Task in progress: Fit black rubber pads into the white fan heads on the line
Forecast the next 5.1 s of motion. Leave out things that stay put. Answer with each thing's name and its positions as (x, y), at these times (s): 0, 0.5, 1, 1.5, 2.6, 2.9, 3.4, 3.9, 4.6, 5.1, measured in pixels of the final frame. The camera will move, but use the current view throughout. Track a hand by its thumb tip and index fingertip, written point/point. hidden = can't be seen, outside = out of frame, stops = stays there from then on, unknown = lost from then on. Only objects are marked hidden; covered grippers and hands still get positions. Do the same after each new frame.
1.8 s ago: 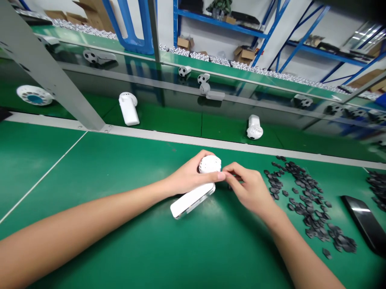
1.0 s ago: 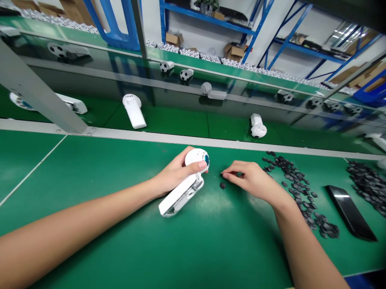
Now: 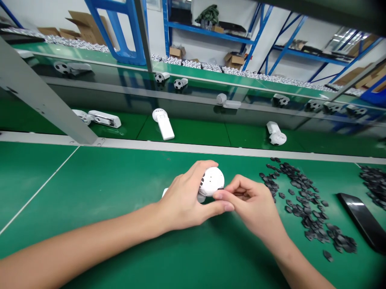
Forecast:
white handheld fan: (209, 183) (208, 178) (207, 186) (198, 175) (199, 177) (200, 176) (198, 175) (199, 175) (199, 179) (199, 180)
pile of black rubber pads: (305, 202) (305, 202) (305, 202) (305, 202) (305, 202) (305, 202) (291, 182) (288, 184) (270, 180) (286, 181)
black rubber pad: (227, 194) (227, 194) (227, 196) (218, 193) hidden hidden hidden hidden hidden hidden
left hand: (232, 209)/(216, 167) (225, 189)/(218, 175) (212, 210)/(226, 182) (202, 199)/(207, 175) (205, 199)/(207, 177) (209, 197)/(207, 178) (207, 196)/(207, 176) (209, 198)/(210, 179) (206, 201)/(209, 181) (207, 204)/(208, 182)
right hand: (214, 193)/(226, 201) (236, 180)/(232, 189) (228, 197)/(229, 197) (220, 197)/(217, 195) (221, 205)/(216, 202) (312, 223)/(331, 214) (293, 192)/(293, 188) (278, 167)/(282, 182) (253, 168)/(246, 166) (230, 185)/(232, 183)

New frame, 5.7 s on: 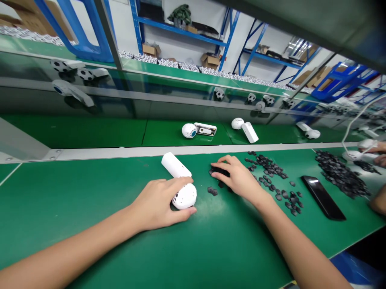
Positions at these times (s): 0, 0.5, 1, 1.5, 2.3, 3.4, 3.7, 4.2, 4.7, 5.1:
white handheld fan: (182, 183) (180, 183) (178, 179) (175, 175) (178, 170) (171, 164) (176, 165) (186, 172) (173, 152) (170, 117)
black rubber pad: (211, 190) (211, 190) (209, 190) (202, 190) (193, 194) hidden hidden hidden hidden hidden
black rubber pad: hidden hidden hidden hidden hidden (207, 176) (199, 186) hidden hidden hidden
left hand: (192, 207)/(192, 183) (191, 209)/(192, 183) (190, 203)/(189, 179) (190, 198)/(188, 172) (201, 210)/(199, 184) (186, 192)/(183, 162) (190, 194)/(190, 173) (190, 201)/(195, 182) (188, 168)/(186, 163) (176, 119)/(169, 117)
right hand: (214, 173)/(211, 167) (213, 175)/(209, 175) (212, 192)/(210, 189) (204, 195)/(201, 191) (189, 197)/(198, 201) (209, 174)/(206, 178) (199, 187)/(198, 189) (190, 193)/(197, 197) (216, 170)/(205, 175) (218, 184)/(218, 186)

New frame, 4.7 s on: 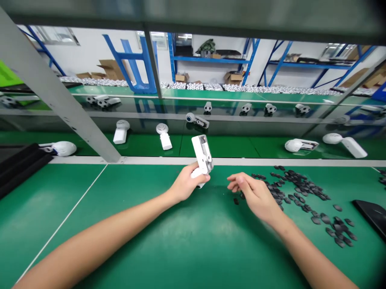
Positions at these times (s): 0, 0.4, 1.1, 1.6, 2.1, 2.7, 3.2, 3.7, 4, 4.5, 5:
white handheld fan: (202, 161) (200, 134) (286, 144) stops
white handheld fan: (164, 137) (164, 137) (214, 148) (213, 197) (208, 195) (208, 200) (207, 202) (205, 200) (204, 195) (220, 182) (223, 190)
black rubber pad: (236, 201) (236, 201) (236, 201) (236, 201) (237, 205) (222, 193) (221, 195) hidden hidden hidden hidden
black rubber pad: hidden hidden hidden hidden hidden hidden hidden hidden (236, 187) (234, 199) (229, 201)
left hand: (211, 175)/(210, 172) (201, 134)/(196, 132) (212, 145)/(214, 142) (217, 190)/(216, 183) (213, 180)/(209, 169) (218, 183)/(218, 177) (228, 200)/(219, 182) (221, 195)/(218, 184) (216, 183)/(213, 173) (222, 190)/(219, 170) (232, 212)/(226, 180)
right hand: (236, 179)/(227, 183) (240, 193)/(240, 196) (247, 179)/(250, 158) (244, 185)/(236, 182) (238, 203)/(240, 204) (223, 195)/(224, 200) (225, 196)/(226, 202) (243, 182)/(238, 184) (237, 187)/(237, 187) (233, 201)/(234, 205) (225, 203)/(232, 212)

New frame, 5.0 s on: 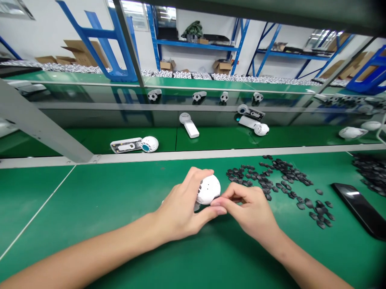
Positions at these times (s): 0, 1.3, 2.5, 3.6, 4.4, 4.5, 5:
white handheld fan: (207, 190) (198, 183) (198, 177) (198, 177) (197, 178) (199, 179) (191, 174)
left hand: (220, 210)/(213, 175) (204, 200)/(209, 178) (213, 209)/(206, 172) (218, 213)/(207, 172) (213, 209)/(207, 178) (213, 206)/(207, 177) (202, 189)/(200, 171)
right hand: (212, 200)/(220, 209) (234, 162)/(231, 165) (211, 193)/(215, 198) (206, 199)/(215, 198) (203, 202)/(203, 184) (207, 201)/(204, 180) (229, 173)/(229, 173)

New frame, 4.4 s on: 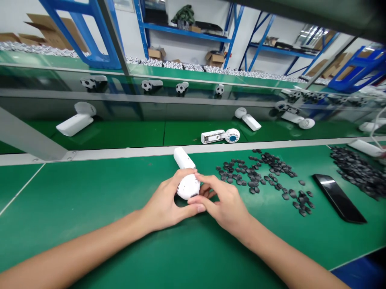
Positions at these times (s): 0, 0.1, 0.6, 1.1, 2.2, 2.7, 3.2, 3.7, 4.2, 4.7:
white handheld fan: (187, 175) (189, 175) (174, 173) (176, 174) (184, 172) (179, 173) (183, 172) (185, 172) (186, 169) (156, 120)
black rubber pad: hidden hidden (219, 169) (208, 181) (195, 199) (194, 199) (193, 199) hidden hidden hidden
black rubber pad: hidden hidden hidden hidden hidden hidden (220, 179) (197, 192) hidden hidden
left hand: (203, 206)/(198, 174) (203, 203)/(197, 174) (191, 187)/(189, 167) (194, 194)/(193, 170) (207, 211)/(201, 193) (191, 183)/(193, 181) (201, 201)/(189, 157) (200, 199)/(199, 186) (201, 201)/(200, 187) (163, 131)/(159, 133)
right hand: (192, 200)/(192, 181) (196, 198)/(194, 177) (220, 168)/(220, 168) (208, 184)/(210, 186) (190, 204)/(204, 207) (227, 172)/(226, 176) (223, 179)/(220, 181) (197, 194)/(202, 196) (197, 189)/(205, 200) (230, 164)/(227, 169)

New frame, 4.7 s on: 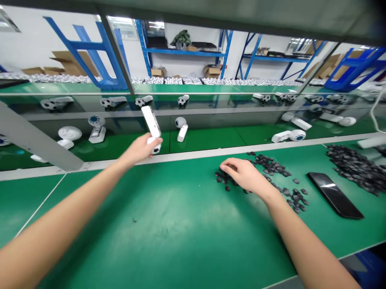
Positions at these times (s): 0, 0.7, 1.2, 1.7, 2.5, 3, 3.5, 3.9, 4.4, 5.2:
white handheld fan: (153, 132) (163, 133) stops
white handheld fan: (182, 129) (203, 128) (211, 217) (187, 185) (186, 191) (192, 194) stops
black rubber pad: hidden hidden hidden (218, 176) (205, 187) (200, 182) stops
left hand: (162, 140)/(159, 141) (203, 126)/(201, 123) (224, 214)/(215, 230) (198, 183)/(189, 162) (190, 169)/(193, 165) (196, 170)/(198, 168) (197, 169)/(198, 169) (199, 171)/(202, 173) (196, 171)/(201, 169) (196, 171)/(200, 167)
right hand: (222, 165)/(221, 170) (231, 152)/(229, 146) (227, 181)/(205, 179) (219, 180)/(219, 179) (205, 193)/(203, 189) (201, 184)/(204, 188) (202, 183)/(207, 186) (202, 184)/(199, 170) (218, 165)/(215, 166) (217, 173)/(212, 174)

